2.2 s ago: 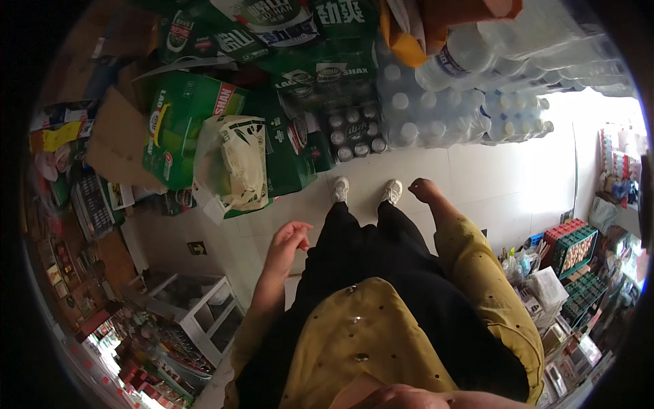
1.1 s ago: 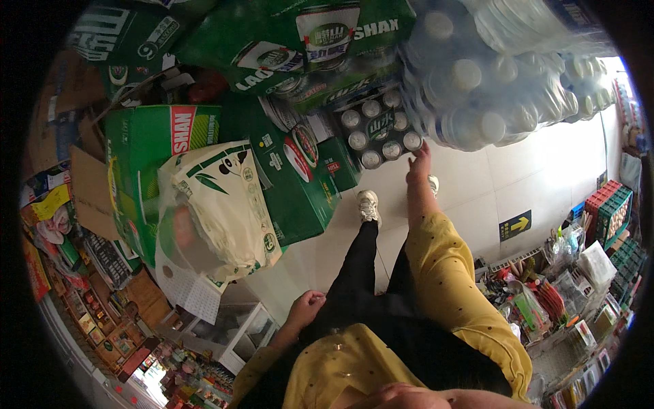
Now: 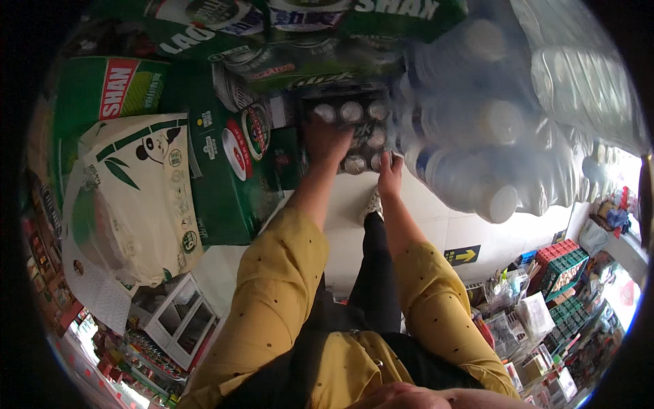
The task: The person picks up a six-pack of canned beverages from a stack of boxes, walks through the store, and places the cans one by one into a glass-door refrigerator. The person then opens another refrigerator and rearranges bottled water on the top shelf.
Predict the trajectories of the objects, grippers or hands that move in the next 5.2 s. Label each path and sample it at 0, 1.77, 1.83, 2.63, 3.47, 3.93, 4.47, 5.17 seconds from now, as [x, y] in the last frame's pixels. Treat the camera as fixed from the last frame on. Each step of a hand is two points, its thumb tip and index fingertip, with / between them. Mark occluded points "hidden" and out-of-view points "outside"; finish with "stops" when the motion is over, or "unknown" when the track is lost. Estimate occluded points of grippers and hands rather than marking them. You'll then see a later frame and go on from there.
shrink-wrapped pack of green beer cans: [349, 135] [378, 251] [373, 256] [138, 287] [93, 279] [76, 272] [73, 269] [85, 289]
left hand: [351, 127]/[317, 112] [261, 308]/[259, 299] [265, 315]/[261, 305] [165, 295]/[176, 288] [110, 293]/[108, 279] [88, 290]/[87, 281] [78, 281]/[79, 277] [92, 296]/[92, 292]
right hand: [385, 153]/[387, 156] [404, 233]/[398, 242] [396, 235]/[390, 245] [140, 267]/[150, 273] [79, 257]/[85, 261] [69, 251]/[75, 255] [67, 251]/[72, 255] [83, 282]/[86, 284]

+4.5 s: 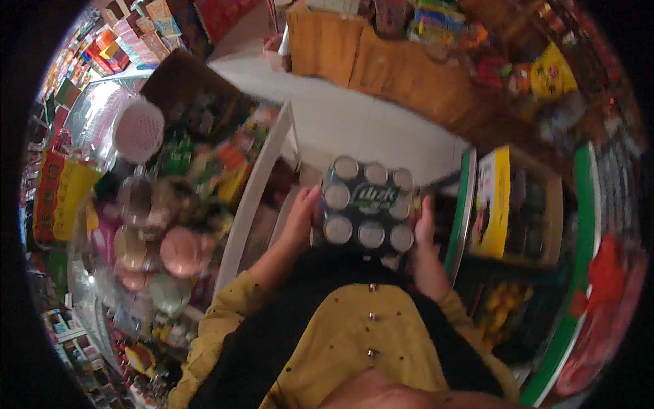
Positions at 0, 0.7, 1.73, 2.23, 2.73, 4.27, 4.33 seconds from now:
shrink-wrapped pack of green beer cans: [368, 207] [301, 42] [208, 13] outside outside outside outside
left hand: [314, 188]/[324, 193] [266, 52]/[276, 57] [185, 18]/[190, 21] outside outside outside outside
right hand: [429, 198]/[399, 200] [326, 23]/[313, 36] outside/[222, 9] outside outside outside outside

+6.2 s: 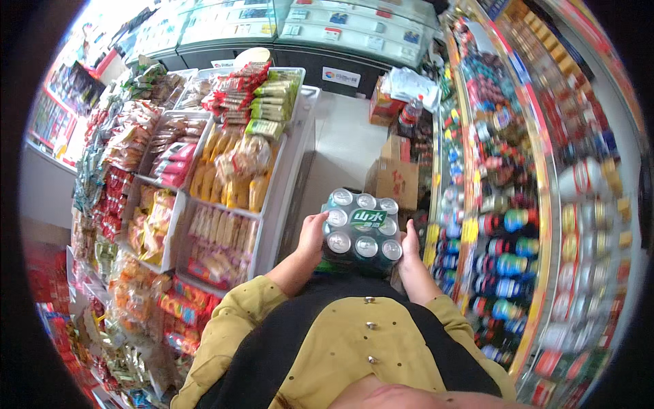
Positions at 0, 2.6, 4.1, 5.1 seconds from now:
shrink-wrapped pack of green beer cans: [362, 229] [139, 56] [69, 131] [58, 142]
left hand: [324, 210]/[329, 211] [122, 64]/[126, 61] [67, 133]/[67, 138] [56, 145]/[56, 148]
right hand: [411, 215]/[386, 222] [149, 44]/[148, 56] [69, 132]/[70, 131] [65, 137]/[66, 137]

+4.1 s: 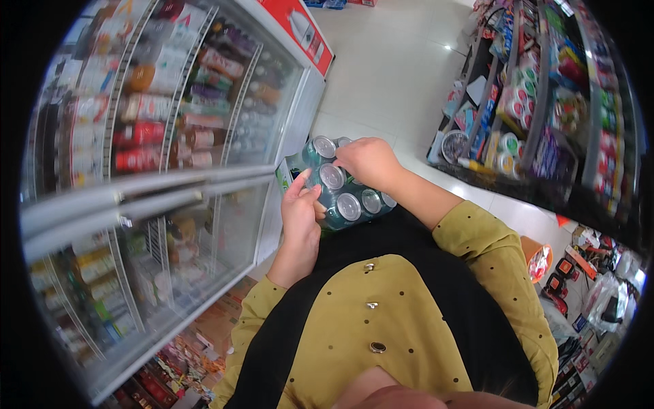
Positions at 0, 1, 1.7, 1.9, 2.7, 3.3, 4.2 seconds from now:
shrink-wrapped pack of green beer cans: [337, 186] outside outside outside outside outside hidden
left hand: [319, 185]/[310, 170] outside outside outside outside outside unknown
right hand: [342, 166]/[349, 162] outside outside outside outside unknown

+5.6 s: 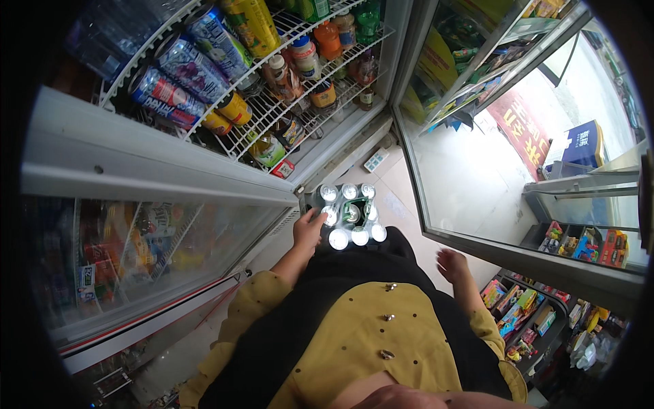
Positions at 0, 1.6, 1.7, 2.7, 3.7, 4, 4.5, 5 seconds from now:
shrink-wrapped pack of green beer cans: [349, 216] [312, 149] [312, 142] [317, 123] [313, 128] [317, 131] [304, 129] [313, 122]
green beer can with silver top: [352, 214] [308, 148] [310, 140] [313, 126] [310, 134] [314, 134] [300, 130] [304, 132]
green beer can with silver top: [371, 212] [340, 124] [342, 116] [347, 108] [345, 114] [344, 116] hidden hidden
left hand: [326, 213]/[319, 208] [280, 174]/[265, 170] [281, 166]/[266, 163] [277, 145]/[268, 137] [294, 131]/[286, 132] [289, 144]/[287, 143] [275, 142]/[272, 153] [284, 133]/[279, 140]
right hand: [448, 245]/[442, 246] [349, 125]/[344, 110] [339, 126]/[328, 96] [364, 86]/[370, 94] [308, 120]/[299, 104] [302, 92]/[306, 83] [321, 121]/[300, 111] [311, 127]/[299, 121]

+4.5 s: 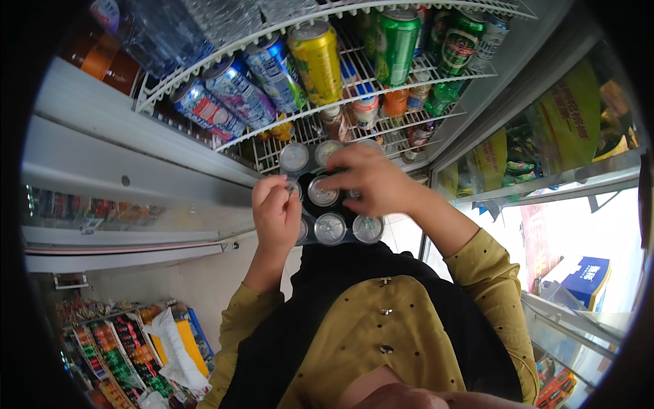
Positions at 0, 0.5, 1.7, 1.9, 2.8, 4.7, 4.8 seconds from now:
shrink-wrapped pack of green beer cans: [327, 192] [339, 188] [336, 193] [338, 194] [345, 190] stops
green beer can with silver top: [324, 190] [329, 188] [351, 54] [355, 50] stops
green beer can with silver top: hidden hidden [362, 193] [364, 193] hidden [330, 197] [331, 198]
left hand: [296, 192]/[290, 202] [309, 186]/[301, 192] [303, 194]/[293, 205] [307, 194]/[295, 206] [314, 191]/[303, 200] stops
right hand: [345, 194]/[330, 180] [336, 189]/[327, 180] [352, 63]/[363, 22] [345, 105]/[356, 70] [368, 213]/[351, 195] [345, 224]/[324, 189] [345, 222]/[326, 187]

